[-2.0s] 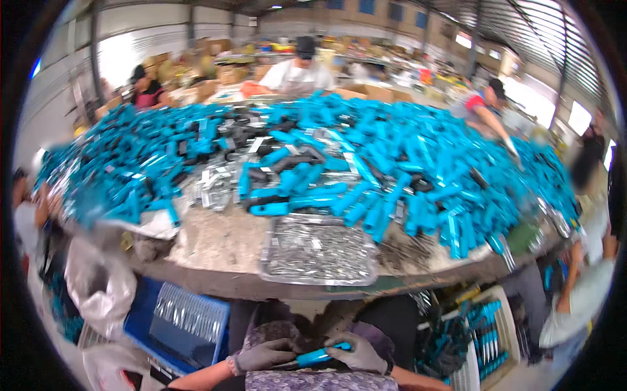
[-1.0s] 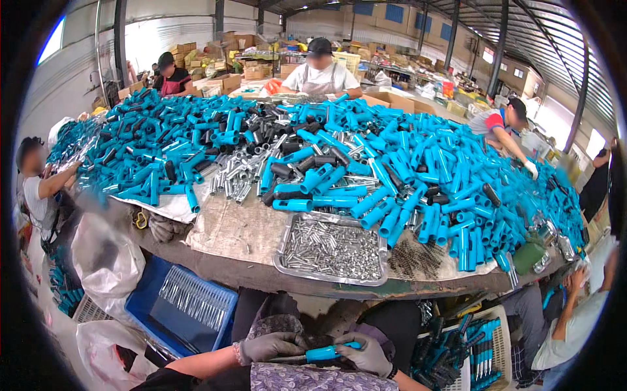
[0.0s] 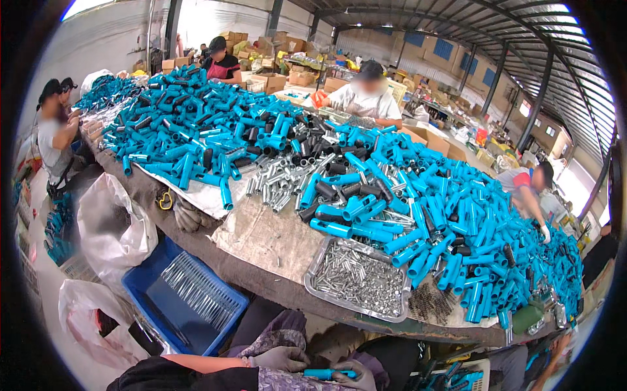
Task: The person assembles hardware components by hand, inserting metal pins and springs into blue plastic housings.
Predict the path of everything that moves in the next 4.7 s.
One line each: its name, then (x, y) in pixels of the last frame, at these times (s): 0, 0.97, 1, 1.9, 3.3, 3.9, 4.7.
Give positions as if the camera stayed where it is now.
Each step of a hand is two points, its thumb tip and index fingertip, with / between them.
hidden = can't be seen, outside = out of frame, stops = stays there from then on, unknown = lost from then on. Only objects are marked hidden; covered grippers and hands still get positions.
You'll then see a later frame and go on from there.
blue tubular housing with metal shaft: (323, 373) (327, 378) (327, 378) (336, 360) (315, 370) (315, 367) (320, 358)
left hand: (306, 368)/(306, 366) (308, 368)/(310, 369) (307, 367)/(311, 368) (321, 353)/(323, 352) (309, 353)/(310, 355) (316, 365)/(325, 367) (315, 357)/(322, 359)
right hand: (332, 379)/(333, 367) (342, 386)/(339, 377) (341, 385)/(339, 376) (350, 357)/(349, 356) (339, 351)/(329, 362) (337, 347)/(329, 354) (361, 269)/(363, 262)

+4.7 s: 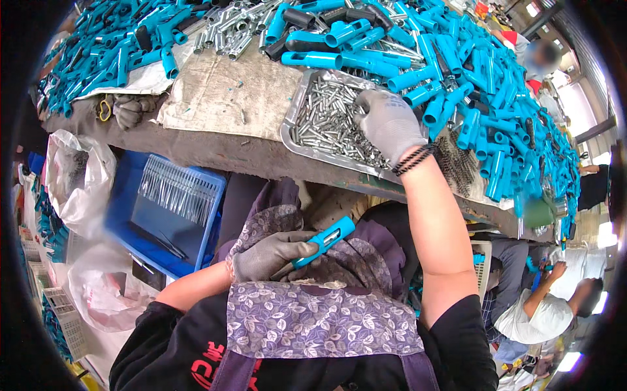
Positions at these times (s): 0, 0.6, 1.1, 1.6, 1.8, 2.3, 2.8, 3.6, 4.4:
blue tubular housing with metal shaft: (322, 242) (309, 226) (312, 233) (314, 234) (322, 239) (321, 229) (333, 195) (344, 188) (322, 172)
small metal pin: hidden (355, 175) (323, 231) hidden hidden hidden hidden hidden hidden
left hand: (315, 244)/(325, 242) (300, 226)/(313, 233) (305, 230)/(318, 238) (309, 239)/(320, 236) (313, 254)/(323, 241) (306, 238)/(319, 216) (332, 211)/(340, 194) (339, 189)/(351, 199) (307, 199)/(315, 165)
right hand: (360, 114)/(362, 104) (361, 168)/(364, 163) (323, 232)/(335, 231) (316, 245)/(329, 239) (321, 250)/(330, 230) (401, 166)/(402, 151) (415, 165)/(414, 156) (404, 160)/(401, 154) (343, 202)/(347, 184)

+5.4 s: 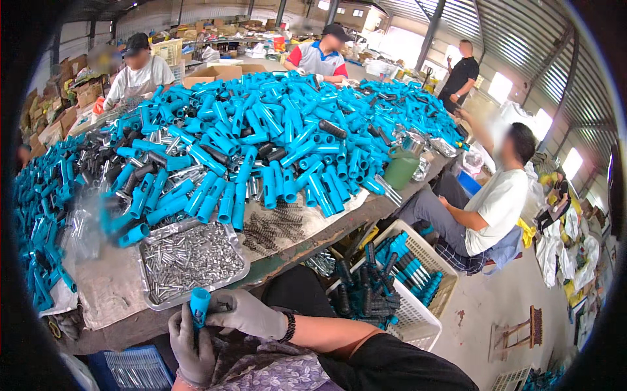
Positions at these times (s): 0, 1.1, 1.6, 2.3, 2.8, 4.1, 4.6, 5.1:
blue tubular housing with metal shaft: (199, 310) (199, 313) (203, 317) (217, 338) (200, 327) (185, 319) (195, 329) (192, 339)
left hand: (200, 334)/(183, 304) (201, 332)/(192, 305) (206, 334)/(194, 308) (206, 341)/(225, 330) (183, 326)/(208, 321) (173, 313)/(206, 298) (175, 318)/(197, 308) (174, 328)/(196, 320)
right hand: (209, 323)/(201, 310) (209, 326)/(207, 314) (212, 326)/(211, 318) (227, 268)/(233, 254) (222, 267)/(221, 263) (205, 331)/(202, 318) (220, 345)/(222, 325) (217, 352)/(216, 327)

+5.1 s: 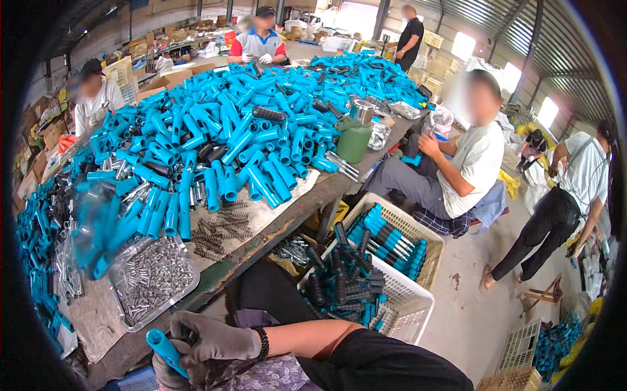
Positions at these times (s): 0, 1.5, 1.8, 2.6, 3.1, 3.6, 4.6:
blue tubular housing with metal shaft: (168, 354) (204, 365) (214, 372) (164, 353) (158, 349) (166, 346) (172, 337)
black ribbed grip sleeve: hidden hidden hidden (171, 171) (218, 146) (166, 197) (176, 290)
left hand: (154, 346)/(174, 334) (194, 369)/(204, 352) (212, 377)/(216, 358) (153, 360)/(179, 349) (146, 356)/(169, 345) (154, 351)/(176, 341) (173, 348)/(178, 336)
right hand: (182, 363)/(179, 339) (202, 374)/(179, 347) (223, 389)/(201, 369) (203, 241)/(202, 229) (219, 143)/(237, 133) (182, 187)/(184, 167) (202, 302)/(178, 271)

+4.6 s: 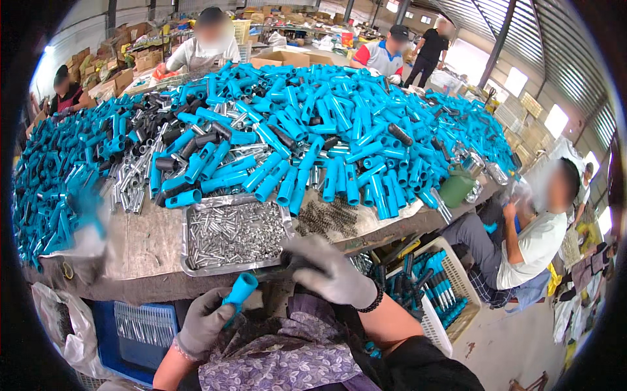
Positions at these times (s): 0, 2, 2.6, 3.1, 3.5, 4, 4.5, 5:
blue tubular housing with metal shaft: (237, 297) (252, 301) (251, 313) (197, 306) (186, 305) (221, 325) (222, 357) (230, 343)
black ribbed grip sleeve: (297, 261) (250, 291) (241, 310) (181, 303) (170, 305) (202, 326) (206, 354) (220, 347)
blue and black pistol-grip handle: (278, 137) (278, 137) (278, 137) (278, 137) (198, 148) (262, 266) (290, 315) (312, 302)
dark coil spring: hidden (327, 211) (270, 297) (205, 284) (190, 279) (239, 308) hidden hidden
left hand: (236, 309)/(240, 298) (251, 300)/(260, 296) (252, 328)/(254, 307) (202, 317)/(202, 300) (187, 313)/(192, 299) (230, 338)/(228, 318) (229, 349)/(244, 340) (240, 350)/(238, 328)
right hand: (296, 278)/(287, 241) (333, 212)/(333, 206) (281, 302)/(274, 292) (175, 226)/(176, 203) (201, 127)/(201, 130) (244, 226)/(228, 246) (272, 328)/(242, 310) (287, 324)/(280, 282)

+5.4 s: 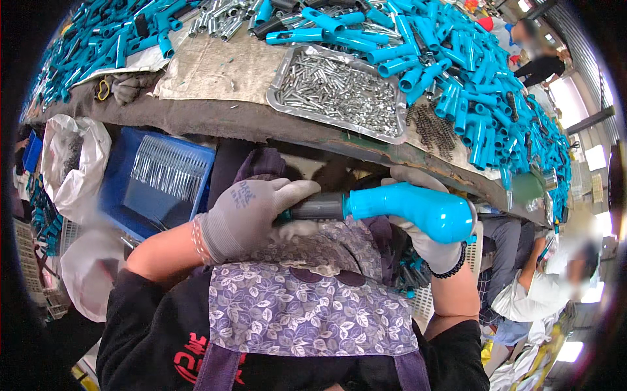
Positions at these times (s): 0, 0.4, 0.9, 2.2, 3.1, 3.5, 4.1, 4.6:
blue tubular housing with metal shaft: (299, 208) (308, 215) (304, 233) (328, 236) hidden hidden hidden hidden
black ribbed grip sleeve: (317, 206) (325, 215) (314, 235) (336, 239) hidden hidden hidden hidden
blue and black pistol-grip handle: (411, 207) (399, 212) (374, 238) (381, 241) hidden hidden hidden hidden
left hand: (311, 243)/(320, 193) (312, 239)/(323, 196) (315, 255)/(327, 220) (314, 248)/(330, 236) (335, 214)/(348, 195) (296, 209)/(305, 192) (268, 186)/(279, 170) (291, 59)/(294, 51)
right hand: (392, 218)/(396, 177) (397, 238)/(415, 192) (426, 214)/(414, 193) (409, 223)/(414, 193) (389, 325)/(390, 325) (438, 252)/(435, 249) (439, 84)/(439, 80) (434, 87)/(434, 89)

